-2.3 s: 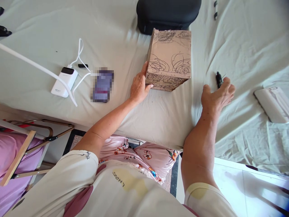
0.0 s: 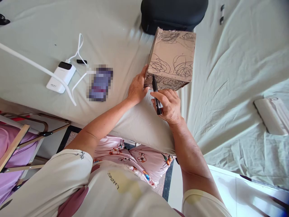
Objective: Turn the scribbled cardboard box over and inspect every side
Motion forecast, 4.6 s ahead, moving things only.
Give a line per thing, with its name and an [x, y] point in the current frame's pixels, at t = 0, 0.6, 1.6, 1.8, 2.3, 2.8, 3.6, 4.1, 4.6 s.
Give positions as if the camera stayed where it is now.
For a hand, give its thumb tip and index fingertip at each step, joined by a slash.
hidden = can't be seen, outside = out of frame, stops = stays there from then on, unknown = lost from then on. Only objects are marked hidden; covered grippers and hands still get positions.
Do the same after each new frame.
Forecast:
thick black marker: [157, 95] [163, 92] [198, 85] [195, 83] [199, 87] [203, 90] stops
smartphone with blue screen: [100, 84] [100, 84] [100, 84] [102, 81] [103, 80] [104, 86] [151, 86] [131, 78] [108, 81]
right hand: [152, 99]/[150, 94] [158, 96]/[157, 88] [185, 91]/[193, 83] [190, 88]/[198, 79] [199, 84]/[206, 74] [191, 85]/[188, 77] [148, 117]/[153, 116] [151, 109]/[148, 101] [196, 82]/[198, 76]

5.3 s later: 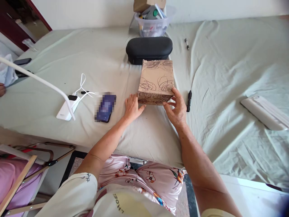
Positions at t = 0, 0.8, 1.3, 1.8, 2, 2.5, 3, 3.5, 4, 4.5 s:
scribbled cardboard box: [156, 81] [150, 81] [154, 80] [154, 79] [154, 79] [151, 78] [151, 83] [156, 85] [154, 85] [153, 85]
left hand: [143, 104]/[138, 93] [143, 99]/[137, 86] [147, 103]/[137, 87] [145, 101]/[139, 85] [144, 101]/[141, 86] [142, 97]/[124, 82] [144, 97]/[131, 85] [146, 100]/[138, 87] [141, 97]/[134, 84] [155, 107]/[147, 92]
right hand: [163, 102]/[171, 88] [154, 107]/[158, 110] [156, 106]/[158, 110] [159, 102]/[169, 91] [169, 99]/[173, 91] [162, 103]/[163, 99] [157, 105]/[161, 100] [166, 101]/[166, 93] [166, 102]/[164, 94] [158, 107]/[156, 99]

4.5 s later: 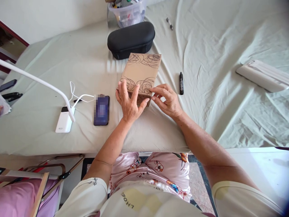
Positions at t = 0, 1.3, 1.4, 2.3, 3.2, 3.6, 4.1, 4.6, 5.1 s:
left hand: [149, 98]/[138, 85] [128, 92]/[125, 86] [134, 92]/[128, 84] [145, 99]/[141, 87] [134, 96]/[136, 86] [136, 96]/[126, 83] [137, 99]/[130, 94] [143, 97]/[131, 91] [139, 96]/[132, 94]
right hand: [152, 97]/[148, 90] [155, 93]/[159, 90] [151, 98]/[157, 96] [146, 106]/[140, 97] [159, 92]/[159, 85] [158, 94]/[158, 91] [156, 96]/[159, 95] [148, 96]/[160, 89] [155, 93]/[160, 90]

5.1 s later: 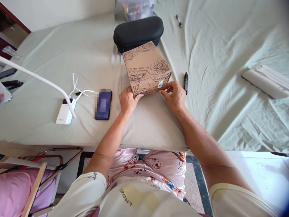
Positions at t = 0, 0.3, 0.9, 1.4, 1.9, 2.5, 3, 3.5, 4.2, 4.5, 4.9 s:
scribbled cardboard box: [147, 69] [146, 70] [147, 71] [147, 71] [149, 71] [144, 73] [146, 72] [147, 74] [143, 75] [140, 78] [140, 75]
left hand: [142, 93]/[135, 91] [141, 94]/[134, 93] [139, 94]/[133, 94] [138, 96]/[131, 93] [136, 96]/[133, 92] [136, 90]/[133, 77] [139, 92]/[141, 89] [130, 93]/[136, 91] [139, 91]/[140, 85] [143, 91]/[139, 83] [150, 95]/[146, 83]
right hand: [159, 91]/[164, 88] [159, 93]/[162, 93] [159, 95]/[161, 95] [161, 88]/[177, 65] [162, 88]/[163, 80] [150, 101]/[144, 90] [159, 90]/[158, 78] [171, 83]/[174, 74] [158, 91]/[164, 87] [153, 98]/[160, 95] [150, 100]/[150, 98]

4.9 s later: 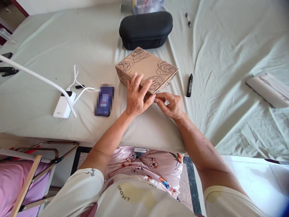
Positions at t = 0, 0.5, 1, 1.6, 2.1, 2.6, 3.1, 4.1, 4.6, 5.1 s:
scribbled cardboard box: [146, 72] [148, 71] [150, 71] [148, 66] [158, 63] [157, 63] [144, 62] [146, 73] [152, 67] [153, 67]
left hand: [154, 94]/[151, 81] [152, 96]/[153, 82] [149, 94]/[151, 83] [144, 88]/[139, 79] [145, 89]/[139, 86] [144, 88]/[138, 87] [145, 88]/[134, 77] [130, 81]/[126, 74] [130, 82]/[130, 78] [131, 87]/[133, 81]
right hand: [154, 100]/[153, 98] [159, 95]/[160, 79] [165, 88]/[175, 73] [164, 90]/[167, 81] [172, 83]/[180, 70] [160, 94]/[163, 80] [161, 94]/[160, 82] [163, 91]/[165, 90] [173, 87]/[176, 78] [163, 91]/[170, 75]

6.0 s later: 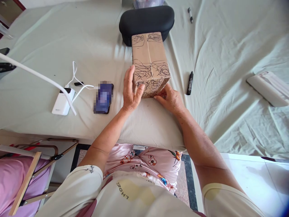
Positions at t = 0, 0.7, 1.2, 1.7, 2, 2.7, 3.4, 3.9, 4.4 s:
scribbled cardboard box: [150, 64] [146, 60] [155, 62] [150, 66] [148, 67] [150, 62] [155, 63] [154, 67] [151, 68]
left hand: [144, 84]/[137, 66] [136, 78]/[128, 70] [135, 78]/[131, 78] [138, 78]/[132, 77] [133, 77]/[131, 78] [149, 88]/[146, 77] [142, 87]/[145, 79] [131, 83]/[136, 77] [137, 82]/[126, 67]
right hand: [156, 97]/[156, 82] [163, 88]/[166, 77] [159, 89]/[167, 75] [161, 92]/[163, 81] [158, 95]/[161, 85] [153, 98]/[149, 89] [160, 91]/[166, 70] [175, 82]/[183, 68] [160, 90]/[166, 82]

